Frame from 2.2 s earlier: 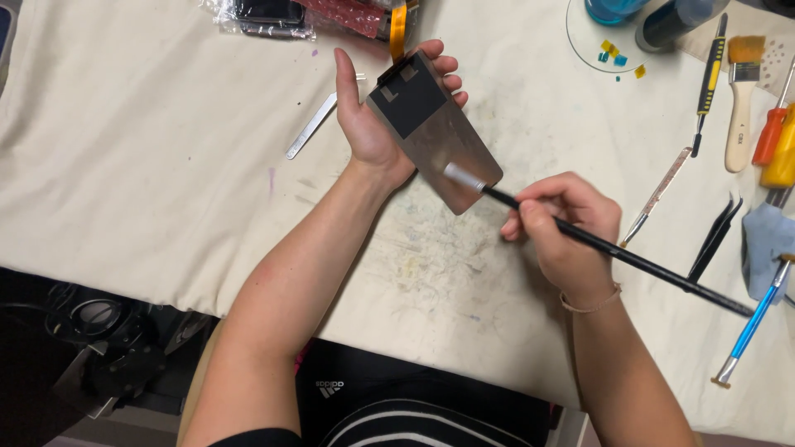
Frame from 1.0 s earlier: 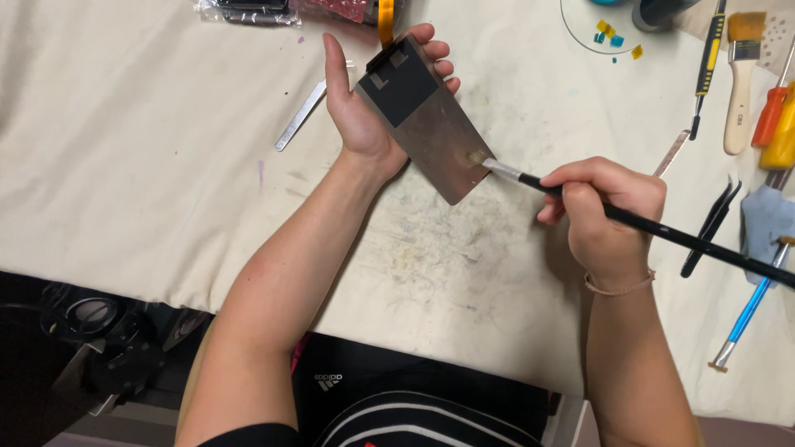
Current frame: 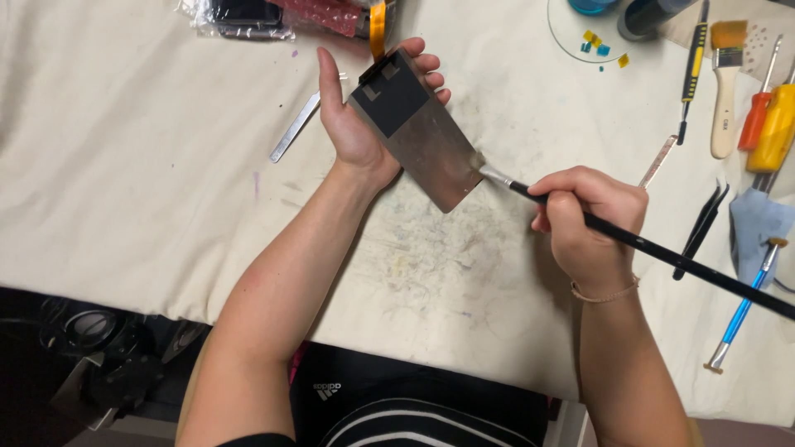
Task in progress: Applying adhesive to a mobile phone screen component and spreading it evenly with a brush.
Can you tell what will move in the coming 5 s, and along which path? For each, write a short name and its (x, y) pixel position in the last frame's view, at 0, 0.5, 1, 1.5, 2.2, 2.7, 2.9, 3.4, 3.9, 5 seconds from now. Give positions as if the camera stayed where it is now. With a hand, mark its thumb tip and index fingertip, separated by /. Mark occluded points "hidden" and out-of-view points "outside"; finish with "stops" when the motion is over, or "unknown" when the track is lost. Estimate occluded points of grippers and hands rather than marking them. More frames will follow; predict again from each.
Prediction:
phone screen panel with orange flex cable: (419, 130) (419, 130) (421, 129) (429, 117) (427, 113) (427, 114) (428, 115) (442, 134) (440, 132) (431, 122)
long black-handled brush: (640, 243) (573, 239) (557, 231) (519, 232) (536, 225) (609, 219) (583, 217) (543, 183) (492, 196) (638, 181)
left hand: (318, 51)/(419, 47) (321, 52)/(419, 47) (319, 51)/(423, 44) (369, 53)/(443, 39) (355, 49)/(445, 36) (355, 47)/(447, 36) (356, 47)/(448, 37) (393, 52)/(479, 87) (388, 53)/(476, 58) (367, 46)/(458, 45)
right hand: (565, 198)/(533, 197) (519, 188)/(502, 182) (511, 200)/(500, 188) (493, 216)/(493, 202) (511, 202)/(510, 196) (558, 196)/(551, 191) (545, 188)/(546, 186) (527, 174)/(534, 159) (478, 200)/(483, 179) (634, 178)/(624, 177)

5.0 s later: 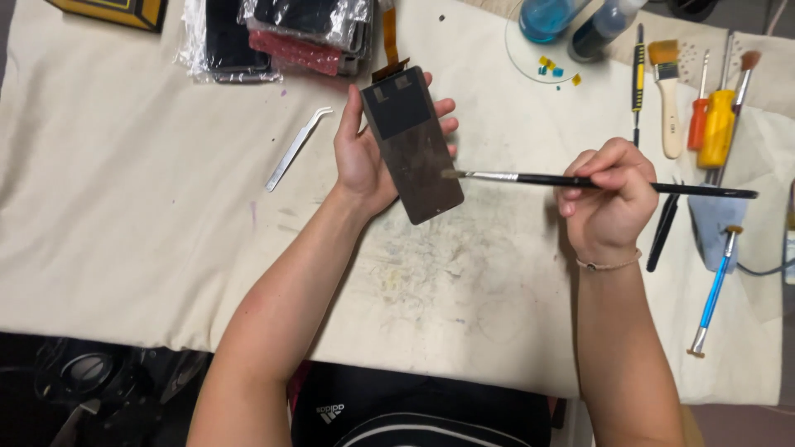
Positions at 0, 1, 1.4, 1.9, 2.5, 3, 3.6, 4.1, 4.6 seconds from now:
phone screen panel with orange flex cable: (412, 145) (418, 157) (426, 161) (436, 174) stops
long black-handled brush: (600, 184) (593, 120) stops
needle-tip adhesive bottle with black label: (601, 30) (602, 21) (512, 90) (490, 115) (513, 114) (511, 126) (512, 137) (516, 117) (550, 100)
left hand: (351, 84)/(431, 78) (356, 92)/(431, 86) (367, 95)/(439, 92) (383, 103)/(453, 114) stops
right hand: (597, 181)/(588, 181) (559, 40)/(611, 18) (514, 109)/(542, 56) (485, 116)/(503, 101) (508, 114)/(527, 98) (506, 120)/(529, 121) (502, 132)/(537, 150) (507, 104)/(546, 137) (552, 82)/(578, 65)

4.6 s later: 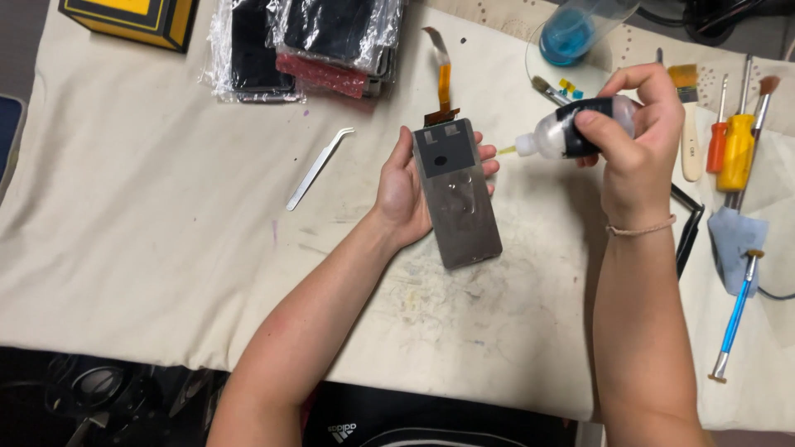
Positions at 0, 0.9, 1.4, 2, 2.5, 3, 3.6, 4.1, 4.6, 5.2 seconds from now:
needle-tip adhesive bottle with black label: (579, 129) (607, 62) stops
blue double-ended brush: (737, 315) (737, 315) (737, 313) (549, 252) (555, 261) (562, 259) (530, 288) (527, 291) (525, 288) (498, 237)
left hand: (405, 124)/(479, 136) (415, 130)/(483, 136) (424, 144)/(474, 129) (422, 135)/(470, 125) stops
right hand: (583, 112)/(609, 96) (674, 111)/(743, 65) (727, 310)/(741, 327) (529, 242)/(511, 243) (538, 255)/(517, 253) (547, 253)/(527, 252) (521, 283)/(503, 291) (515, 281)/(496, 289) (509, 278)/(491, 283) (484, 221)/(466, 230)

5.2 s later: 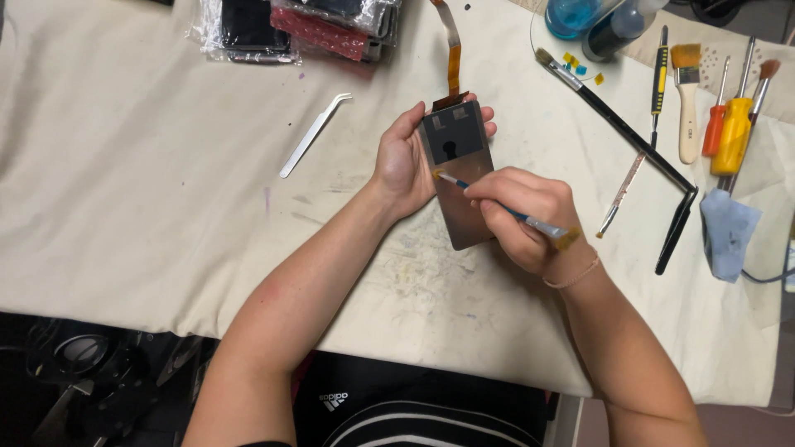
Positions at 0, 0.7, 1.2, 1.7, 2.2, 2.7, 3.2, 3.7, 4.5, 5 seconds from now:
blue double-ended brush: (502, 206) (521, 186) (555, 164) (553, 136) (532, 146) (542, 141) (522, 135) (513, 135) (511, 145) (523, 143)
left hand: (425, 103)/(473, 95) (426, 104)/(473, 97) (428, 104)/(476, 96) (431, 104)/(477, 100) (432, 106)/(477, 103) (433, 106)/(477, 102) (432, 105)/(474, 105) (434, 103)/(475, 111) (390, 87)/(475, 118) (393, 84)/(490, 111)
right hand: (487, 191)/(468, 200) (501, 174)/(486, 188) (534, 154)/(516, 167) (528, 127)/(508, 134) (509, 141)/(492, 155) (520, 139)/(504, 155) (501, 125)/(482, 134) (493, 122)/(473, 132) (487, 131)/(469, 146) (501, 131)/(482, 140)

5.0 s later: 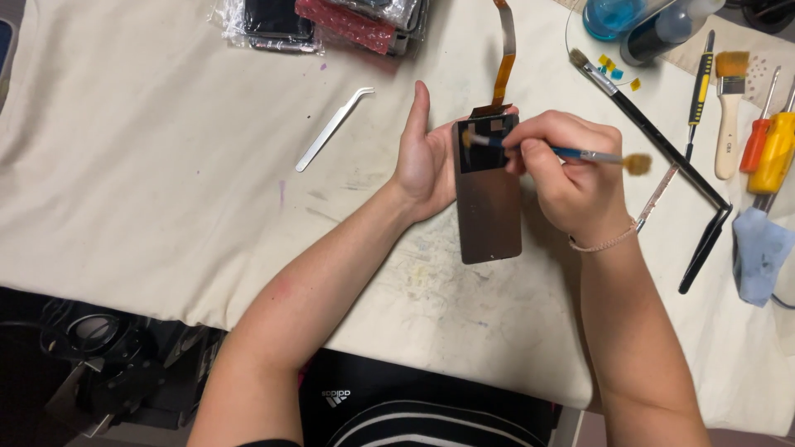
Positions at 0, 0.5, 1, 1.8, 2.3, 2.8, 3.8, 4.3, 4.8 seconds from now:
phone screen panel with orange flex cable: (487, 189) (487, 190) (486, 189) (486, 189) (485, 182) (479, 164) stops
long black-handled brush: (650, 129) (650, 129) (650, 129) (650, 129) (650, 129) (650, 129) (684, 134) (685, 155) (620, 201)
blue double-ended brush: (553, 150) (554, 147) (586, 141) (602, 124) (592, 137) (618, 194) (594, 217) stops
left hand: (418, 80)/(518, 114) (420, 83)/(510, 117) (443, 92)/(514, 111) (448, 95)/(514, 110) (446, 97)/(508, 103) (428, 85)/(482, 80) (430, 80)/(481, 71) stops
right hand: (531, 137)/(510, 146) (531, 133)/(509, 146) (557, 134)/(539, 152) (588, 114)/(556, 121) (576, 124)/(543, 136) (587, 162)/(637, 202) (710, 168)/(662, 175) (593, 115)/(585, 118) (543, 110)/(542, 86)

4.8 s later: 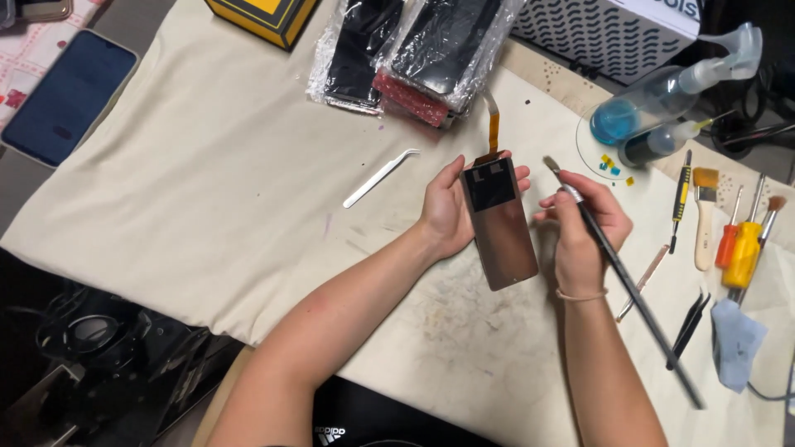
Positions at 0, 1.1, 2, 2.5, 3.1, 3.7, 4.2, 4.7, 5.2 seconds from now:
long black-handled brush: (621, 276) (591, 271) (588, 278) (585, 280) (585, 276) (579, 278) (587, 274) (602, 276) (604, 277)
right hand: (560, 193)/(561, 175) (533, 212)/(530, 201) (531, 217)/(525, 208) (513, 223)/(503, 216) (517, 219)/(509, 212) (513, 222)/(504, 213) (525, 218)/(518, 210) (531, 219)/(524, 212) (540, 215)/(530, 209)

